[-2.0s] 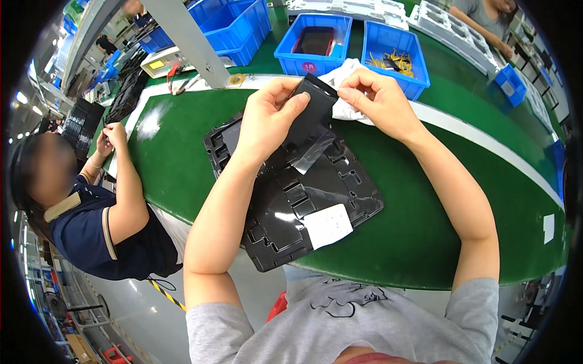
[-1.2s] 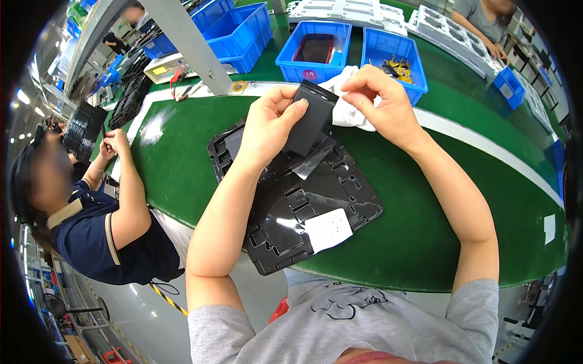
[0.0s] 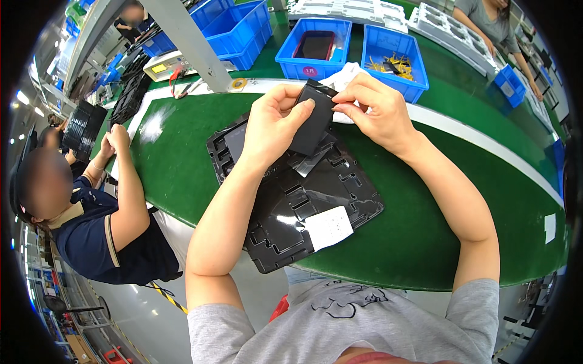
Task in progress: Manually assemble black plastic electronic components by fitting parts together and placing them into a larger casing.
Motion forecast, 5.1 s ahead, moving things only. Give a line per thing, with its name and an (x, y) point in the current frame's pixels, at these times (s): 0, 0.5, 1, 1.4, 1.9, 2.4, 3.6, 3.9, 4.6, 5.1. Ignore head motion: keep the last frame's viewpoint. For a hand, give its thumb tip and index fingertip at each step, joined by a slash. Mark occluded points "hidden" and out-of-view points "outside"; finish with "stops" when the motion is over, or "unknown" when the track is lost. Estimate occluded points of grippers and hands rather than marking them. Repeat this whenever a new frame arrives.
flat black phone battery: (309, 116) (309, 125) (308, 131) (311, 127) (309, 131) (307, 130) (308, 118) stops
left hand: (310, 103)/(311, 94) (310, 108)/(311, 101) (313, 113)/(315, 108) (311, 109)/(313, 102) (313, 112)/(314, 106) (312, 114)/(314, 107) (304, 100)/(308, 93) stops
right hand: (342, 105)/(340, 98) (345, 118)/(343, 108) (344, 123)/(349, 117) (347, 118)/(348, 107) (350, 120)/(349, 115) (345, 123)/(346, 116) (347, 102)/(348, 96) (345, 102)/(347, 95) (344, 107)/(349, 101) (342, 106)/(349, 99)

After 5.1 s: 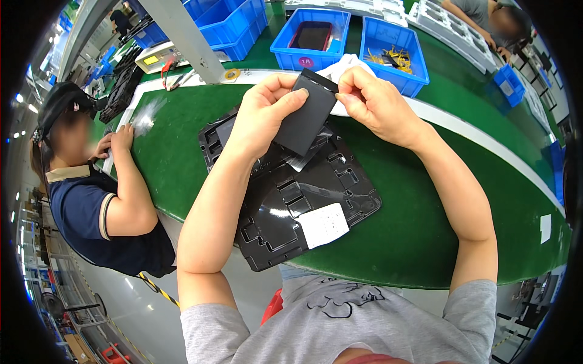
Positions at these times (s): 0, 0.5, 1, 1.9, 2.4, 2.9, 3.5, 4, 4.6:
flat black phone battery: (306, 112) (306, 121) (308, 110) (314, 114) (316, 98) (324, 99) stops
left hand: (303, 92)/(307, 85) (305, 97)/(309, 93) (303, 89)/(305, 82) (313, 100)/(312, 84) (308, 94)/(296, 80) (295, 86)/(288, 82) (289, 90)/(284, 87) (290, 89)/(279, 86) (291, 87)/(288, 81)
right hand: (340, 98)/(347, 91) (343, 102)/(352, 96) (349, 92)/(356, 85) (342, 95)/(343, 79) (320, 108)/(321, 98) (328, 107)/(330, 103) (328, 110)/(335, 104) (331, 102)/(331, 100) (332, 103)/(337, 97)

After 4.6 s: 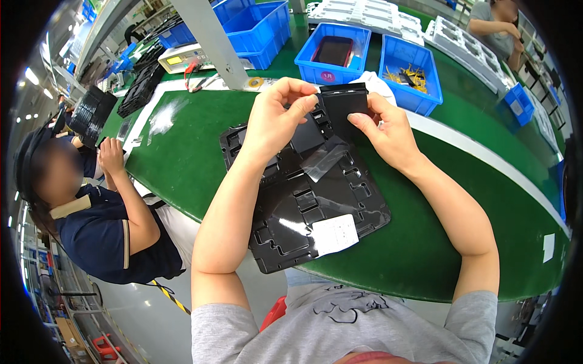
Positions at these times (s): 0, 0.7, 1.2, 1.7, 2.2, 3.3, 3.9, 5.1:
flat black phone battery: (346, 111) (333, 108) (219, 82) (153, 84) (153, 101) (148, 109) stops
left hand: (314, 99)/(311, 93) (327, 106)/(322, 102) (226, 68)/(230, 72) (189, 59)/(201, 56) (160, 89)/(163, 89) (162, 91)/(158, 87) (153, 96)/(152, 94) (152, 96)/(151, 94)
right hand: (352, 117)/(356, 112) (343, 123)/(346, 107) (357, 109)/(352, 101) (376, 107)/(372, 106) (240, 105)/(229, 97) (157, 87)/(151, 90) (167, 94)/(157, 89) (160, 95)/(155, 86)

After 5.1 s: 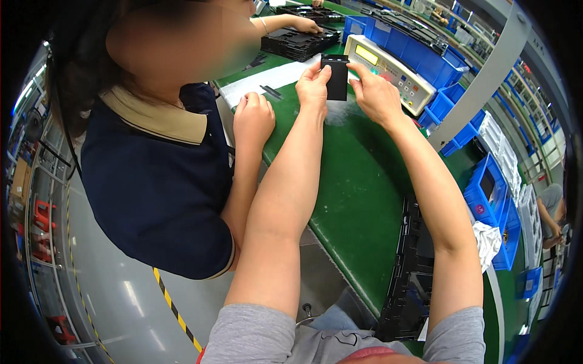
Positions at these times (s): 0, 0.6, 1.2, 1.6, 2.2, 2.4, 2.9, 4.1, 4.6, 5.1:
flat black phone battery: (334, 77) (334, 78) (332, 63) (245, 81) stops
left hand: (328, 66)/(322, 62) (328, 68)/(323, 63) (316, 57)/(318, 55) (320, 59)/(322, 64) (331, 66)/(329, 65) (331, 66)/(328, 65) (268, 65)/(310, 75) (286, 51)/(307, 75) (295, 52)/(312, 72) (294, 53)/(312, 73)
right hand: (352, 82)/(351, 65) (353, 83)/(355, 67) (351, 60)/(350, 64) (366, 89)/(366, 86) (367, 122)/(364, 116) stops

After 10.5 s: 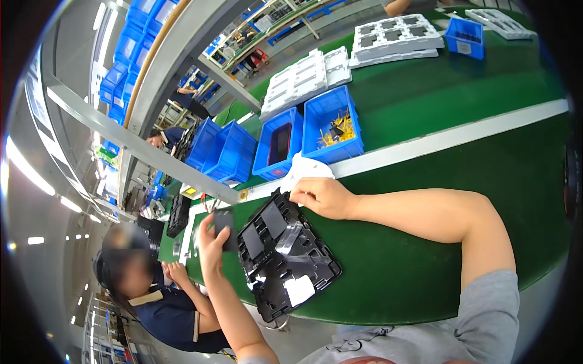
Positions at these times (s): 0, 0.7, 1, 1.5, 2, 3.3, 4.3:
flat black phone battery: (224, 230) (292, 204) (295, 205) (295, 208) (294, 215) (281, 235) (280, 210)
left hand: (227, 230)/(215, 216) (287, 206)/(274, 184) (289, 208)/(279, 186) (287, 208)/(280, 187) (286, 211)/(282, 189) (287, 243)/(299, 209) (279, 216)/(276, 201)
right hand: (296, 198)/(296, 197) (304, 194)/(296, 180) (305, 197)/(297, 190) (305, 198)/(298, 190) (304, 201)/(301, 201) (310, 179)/(307, 174) (288, 170)/(287, 170)

